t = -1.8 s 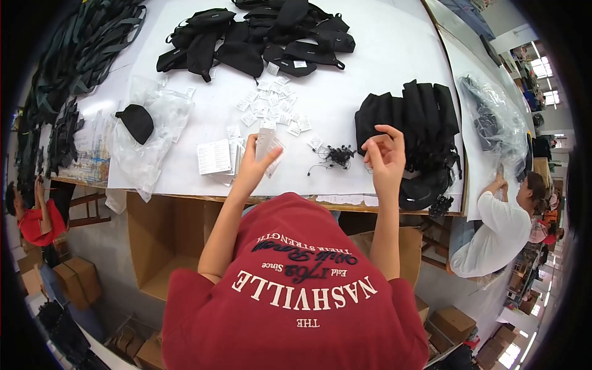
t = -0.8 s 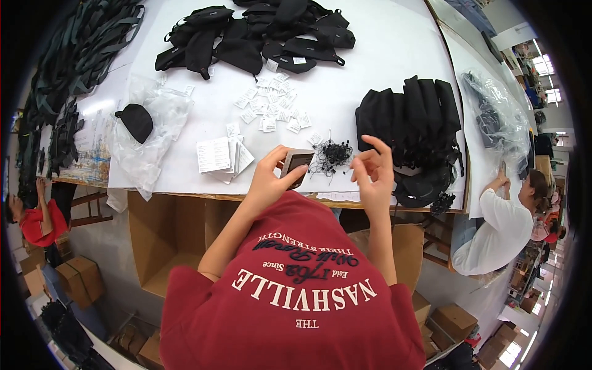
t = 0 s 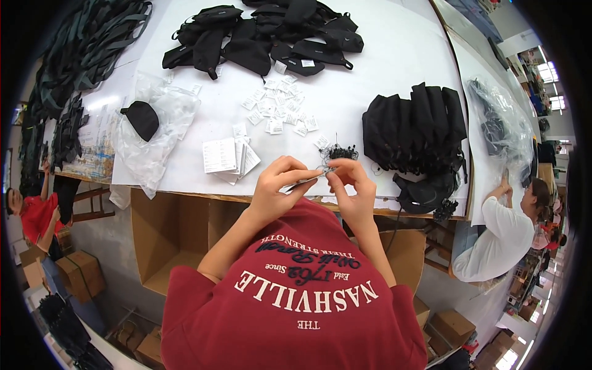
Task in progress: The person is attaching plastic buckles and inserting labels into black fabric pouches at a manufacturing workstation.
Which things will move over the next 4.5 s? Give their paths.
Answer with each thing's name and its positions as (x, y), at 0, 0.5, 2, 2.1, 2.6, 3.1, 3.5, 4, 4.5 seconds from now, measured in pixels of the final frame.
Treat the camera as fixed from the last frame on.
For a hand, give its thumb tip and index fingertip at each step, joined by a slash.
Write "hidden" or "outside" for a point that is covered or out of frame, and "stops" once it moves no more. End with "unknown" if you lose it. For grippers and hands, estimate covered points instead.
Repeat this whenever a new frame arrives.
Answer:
black and white card tag: (304, 182) (308, 191) (306, 136) (309, 138) (322, 169) hidden hidden hidden hidden
black fabric pouch: hidden hidden (224, 29) (223, 35) (287, 95) (298, 151) (290, 159) (289, 176) (293, 181)
black fabric pouch: hidden hidden hidden hidden (302, 141) (290, 143) (280, 144) stops
black fabric pouch: (207, 51) (207, 51) (207, 51) (218, 65) (242, 90) (249, 103) stops
black string tag fastener: (326, 170) (318, 177) (312, 144) (315, 146) (329, 172) (306, 135) (292, 146) (290, 167) (291, 178)
left hand: (312, 182)/(319, 172) (313, 174)/(314, 176) (210, 43)/(209, 51) (219, 44)/(218, 49) (292, 116)/(277, 82) (301, 135)/(287, 105) (294, 139)/(278, 147) (280, 171)/(283, 163) (284, 177)/(282, 174)
right hand: (330, 175)/(336, 160) (321, 179)/(323, 177) (313, 142)/(310, 145) (316, 144)/(313, 148) (332, 171)/(329, 174) (310, 136)/(308, 139) (293, 148)/(294, 151) (293, 170)/(295, 171) (295, 181)/(295, 177)

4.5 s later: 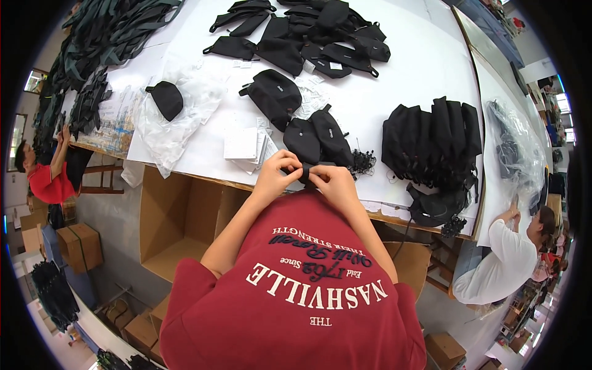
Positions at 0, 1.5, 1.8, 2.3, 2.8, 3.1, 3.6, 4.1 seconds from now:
black and white card tag: hidden hidden hidden hidden (355, 150) (335, 160) (345, 195) (362, 174)
black fabric pouch: (310, 176) (334, 169) (334, 167) (335, 169) (318, 170) (317, 192) (298, 187) (299, 180)
black string tag fastener: (308, 173) (327, 180) (328, 178) (326, 177) (341, 169) (358, 173) (366, 170) (369, 173)
left hand: (302, 171)/(300, 168) (324, 184)/(323, 186) (323, 184)/(323, 187) (323, 182)/(320, 185) (340, 178)/(333, 159) (344, 192)/(347, 185) (291, 192)/(291, 179) (283, 187)/(280, 178)
right hand: (312, 176)/(313, 172) (331, 177)/(330, 173) (332, 177)/(331, 172) (329, 177)/(329, 173) (344, 170)/(344, 167) (373, 167)/(376, 160) (385, 157)/(385, 151) (387, 164)/(385, 157)

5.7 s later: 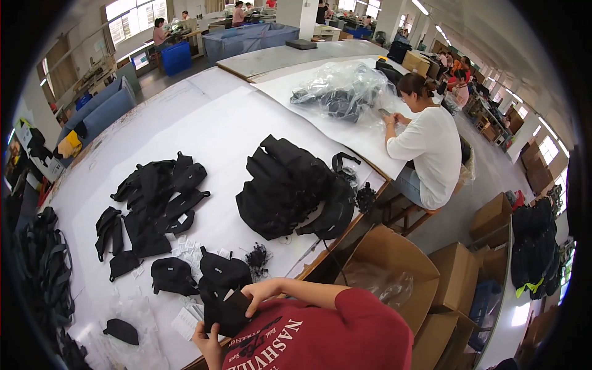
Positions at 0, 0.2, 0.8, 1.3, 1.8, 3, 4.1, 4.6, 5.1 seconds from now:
black and white card tag: (238, 302) (238, 248) (244, 228) (221, 272) hidden hidden hidden hidden hidden
black fabric pouch: (222, 310) (207, 312) (236, 310) (230, 297) (235, 300) (190, 288) (186, 302) (168, 298) (183, 293)
left hand: (216, 323)/(214, 326) (204, 322)/(201, 325) (243, 320)/(233, 320) (241, 307)/(232, 302) (239, 286)/(238, 285) (193, 286)/(185, 272) (214, 285)/(214, 277) (178, 283)/(184, 275) (185, 290)/(190, 277)
right hand: (246, 316)/(231, 308) (248, 253)/(251, 256) (252, 217)/(247, 229) (235, 274)/(246, 271) (259, 297)/(260, 286) (238, 287)/(237, 280) (213, 251)/(207, 243) (231, 305)/(224, 302) (230, 291)/(205, 273)

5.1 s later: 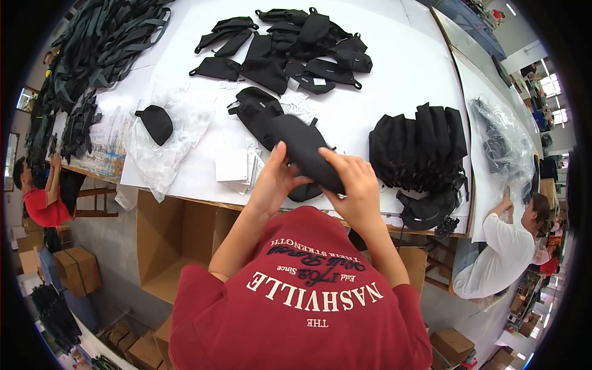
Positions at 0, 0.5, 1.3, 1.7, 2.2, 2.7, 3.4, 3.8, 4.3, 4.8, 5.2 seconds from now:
black and white card tag: hidden hidden (232, 164) (232, 164) (232, 164) (233, 166) (303, 167) (308, 171) (311, 173) (308, 197) (327, 170)
black fabric pouch: (307, 154) (311, 168) (323, 184) (476, 137) (453, 140) (463, 143) stops
black string tag fastener: hidden hidden hidden hidden hidden hidden (348, 165) (322, 170) (321, 168) (318, 178) (334, 170)
left hand: (283, 144)/(292, 136) (283, 156)/(285, 134) (292, 163)/(294, 161) (233, 149)/(215, 135) (234, 166)/(211, 151) (226, 159)/(220, 154) (311, 179)/(310, 165) (314, 177)/(308, 172) (310, 177)/(306, 175) (313, 172)/(313, 175) (319, 138)/(309, 127)
right hand: (324, 186)/(328, 152) (343, 191)/(354, 157) (351, 187)/(346, 172) (478, 170)/(487, 165) (459, 162)/(472, 145) (358, 159)/(360, 159) (351, 161)/(352, 162) (322, 175)/(325, 174) (324, 172)/(327, 171) (321, 175)/(322, 178) (333, 172)/(333, 176)

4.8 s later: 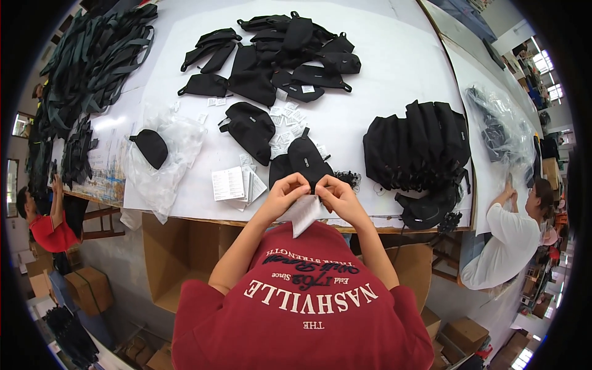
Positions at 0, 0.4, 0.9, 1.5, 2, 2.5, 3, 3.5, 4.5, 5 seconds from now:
black and white card tag: (303, 213) (321, 183) (322, 191) hidden hidden (313, 212) (312, 209) (322, 210) (345, 225) (354, 208)
black fabric pouch: (308, 159) (313, 165) (310, 194) (312, 204) (300, 209) (292, 208) (293, 208) (299, 219) (303, 219) (291, 219)
black string tag fastener: (313, 191) (329, 182) (322, 179) (324, 197) (308, 203) (330, 207) (339, 199) (323, 209) (347, 212) (361, 212)
left hand: (307, 186)/(307, 189) (313, 146)/(302, 136) (315, 185)/(319, 173) (311, 203)/(312, 187) (299, 200)/(301, 197) (282, 190)/(283, 187) (280, 182)/(283, 183) (317, 211)/(315, 210) (310, 208)/(316, 206) (277, 216)/(275, 207)
right hand: (316, 189)/(317, 191) (327, 184)/(328, 188) (325, 181)/(327, 182) (328, 200)/(329, 198) (313, 207)/(313, 204) (339, 206)/(343, 202) (346, 200)/(345, 197) (330, 205)/(327, 199) (355, 199)/(356, 193) (372, 202)/(371, 194)

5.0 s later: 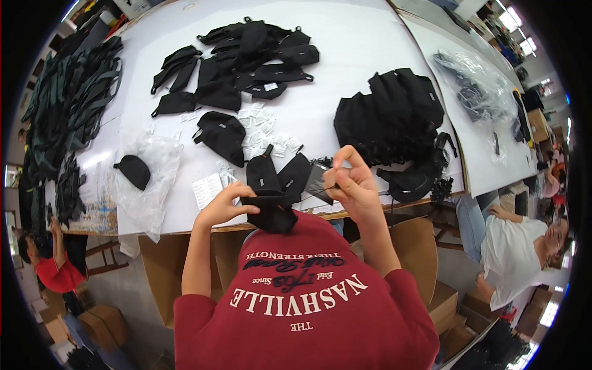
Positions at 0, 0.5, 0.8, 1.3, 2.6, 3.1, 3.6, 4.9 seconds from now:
black and white card tag: (320, 183) (319, 179) (318, 176) hidden (372, 150) (356, 136) hidden hidden
black fabric pouch: (271, 213) (271, 208) (267, 200) (283, 215) (276, 205) (286, 197) (312, 208) (273, 163)
left hand: (257, 213)/(254, 204) (258, 209)/(254, 203) (254, 207)/(249, 202) (261, 232)/(268, 223) (263, 211)/(258, 208) (277, 212)/(268, 207) (300, 213)/(298, 204) (258, 160)/(261, 150)

